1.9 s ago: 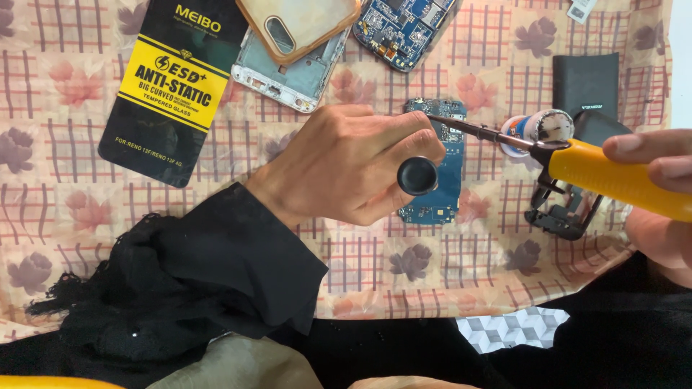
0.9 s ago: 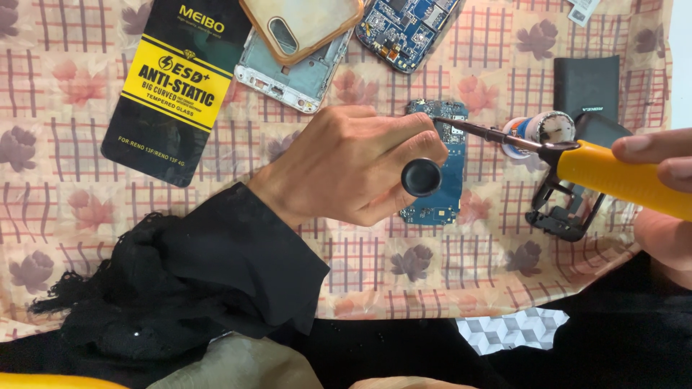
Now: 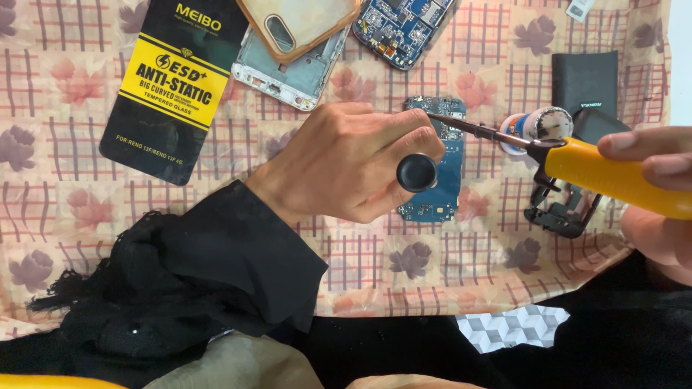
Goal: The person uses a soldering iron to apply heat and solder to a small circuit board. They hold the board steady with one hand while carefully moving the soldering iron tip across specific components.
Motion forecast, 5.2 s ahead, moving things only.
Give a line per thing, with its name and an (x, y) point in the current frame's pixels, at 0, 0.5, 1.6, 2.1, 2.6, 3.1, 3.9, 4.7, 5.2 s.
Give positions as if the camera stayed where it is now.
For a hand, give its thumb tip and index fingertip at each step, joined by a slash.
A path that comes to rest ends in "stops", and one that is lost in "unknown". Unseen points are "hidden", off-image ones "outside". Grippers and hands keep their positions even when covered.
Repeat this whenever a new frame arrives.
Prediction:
right hand: (590, 214)/(635, 169) (640, 213)/(655, 171) (591, 192)/(658, 161) (594, 196)/(647, 170) (588, 204)/(625, 172) (593, 205)/(643, 171) (595, 193)/(625, 177) (598, 200)/(626, 189) (600, 200)/(626, 183)

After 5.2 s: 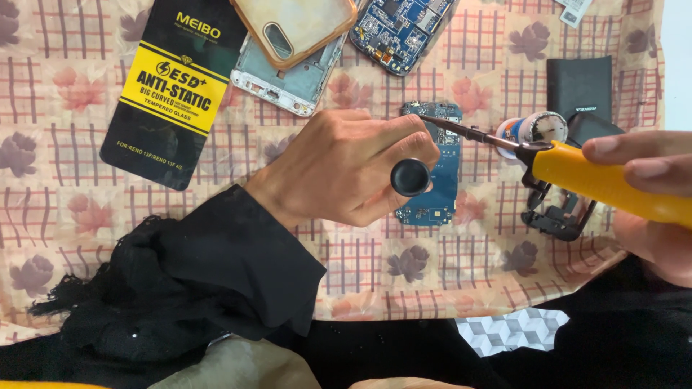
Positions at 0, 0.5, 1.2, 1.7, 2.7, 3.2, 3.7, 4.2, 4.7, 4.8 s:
yellow-handled soldering iron: (584, 173) (582, 175) (582, 174) (580, 178) (582, 191) (590, 198) (585, 198) (579, 202) (571, 203) (569, 201)
screwdriver with round black cap: (409, 177) (410, 177) (408, 177) (410, 175) (406, 172) (409, 173) (408, 171) (402, 161) (395, 145) (395, 144)
left hand: (423, 183)/(421, 153) (425, 183)/(418, 157) (425, 183)/(420, 155) (421, 180)/(419, 153) (419, 187)/(416, 155) (422, 187)/(420, 155) (423, 184)/(419, 153) (422, 179)/(411, 156) (420, 168)/(411, 151) (419, 169)/(411, 150)
right hand: (598, 203)/(624, 186) (625, 244)/(627, 195) (600, 220)/(617, 184) (587, 220)/(623, 211) (613, 241)/(621, 213) (605, 239)/(617, 217) (591, 234)/(614, 206) (629, 260)/(627, 222) (620, 258)/(675, 199) (611, 244)/(677, 192)

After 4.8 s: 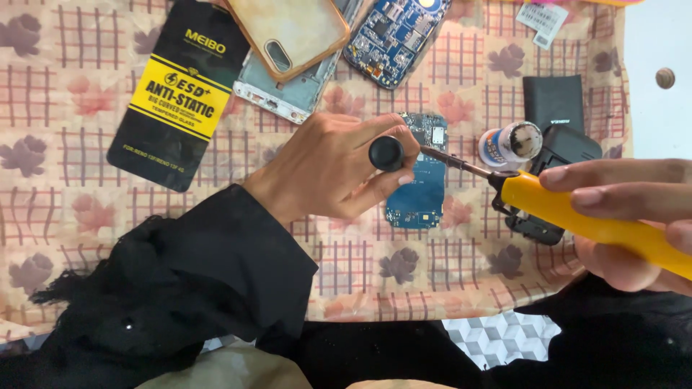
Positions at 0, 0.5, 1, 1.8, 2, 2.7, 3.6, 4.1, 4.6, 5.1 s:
yellow-handled soldering iron: (550, 206) (541, 194) (533, 192) (549, 188) (539, 191) (545, 195) (550, 198) (566, 197) (559, 197) (554, 198)
screwdriver with round black cap: (386, 153) (383, 148) (374, 143) (377, 141) (379, 143) (385, 144) stops
left hand: (409, 177)/(401, 159) (404, 171)/(399, 155) (396, 167)/(391, 154) (400, 167)/(392, 153) (400, 169)/(393, 154) (408, 169)/(400, 156) stops
right hand: (591, 248)/(645, 195) (568, 240)/(601, 200) (543, 216)/(587, 190) (581, 214)/(635, 188) (560, 212)/(608, 190) (573, 222)/(620, 197) (576, 211)/(609, 197) (588, 237)/(625, 213) (603, 242)/(652, 210) (604, 238)/(628, 210)

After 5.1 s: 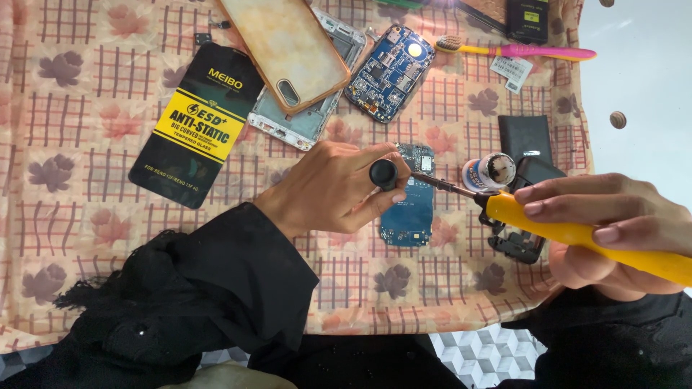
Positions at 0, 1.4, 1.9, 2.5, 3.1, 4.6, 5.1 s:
screwdriver with round black cap: (383, 173) (367, 191) (362, 199) (366, 205) (367, 204) stops
left hand: (403, 197)/(394, 183) (384, 199)/(384, 191) (382, 205)/(385, 191) (389, 208)/(390, 196) stops
right hand: (577, 256)/(593, 230) (546, 248)/(579, 231) (545, 258)/(584, 240) (539, 255)/(586, 236) (549, 250)/(592, 234) (553, 242)/(600, 231) (555, 247)/(606, 236)

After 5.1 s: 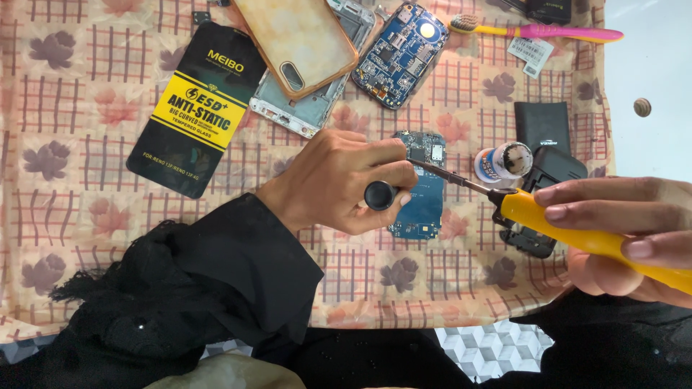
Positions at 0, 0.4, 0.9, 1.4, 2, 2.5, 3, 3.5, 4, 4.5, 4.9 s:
yellow-handled soldering iron: (546, 220) (547, 222) (550, 224) (549, 225) (545, 228) (545, 227) (545, 228) (546, 229) (545, 231) (558, 228) (558, 228)
right hand: (570, 241)/(628, 232) (579, 252)/(633, 227) (574, 273)/(624, 237) (569, 278)/(622, 245) (559, 267)/(609, 247) (569, 252)/(629, 238) (554, 268)/(607, 248) (556, 266)/(611, 243) (561, 270)/(620, 250) (609, 277)/(647, 235) (599, 283)/(637, 239)

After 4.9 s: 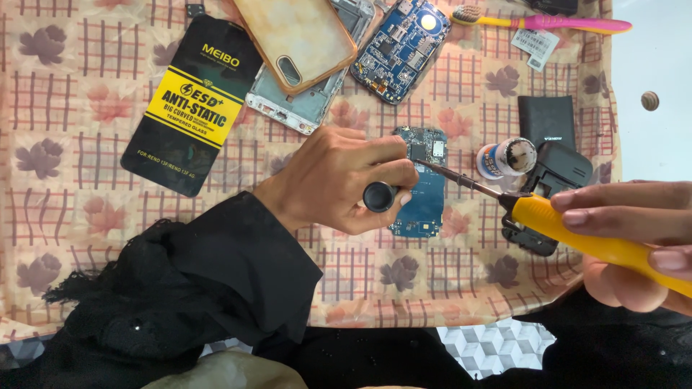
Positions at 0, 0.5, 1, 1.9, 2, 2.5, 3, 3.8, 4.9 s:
yellow-handled soldering iron: (560, 225) (555, 229) (555, 231) (557, 228) (558, 228) (557, 229) (561, 226) (558, 223) (646, 204)
right hand: (602, 281)/(641, 237) (610, 292)/(644, 244) (604, 302)/(646, 253) (604, 293)/(648, 247) (601, 294)/(641, 246) (593, 292)/(641, 247) (614, 283)/(657, 238) (613, 276)/(653, 236) (634, 232)/(643, 202)

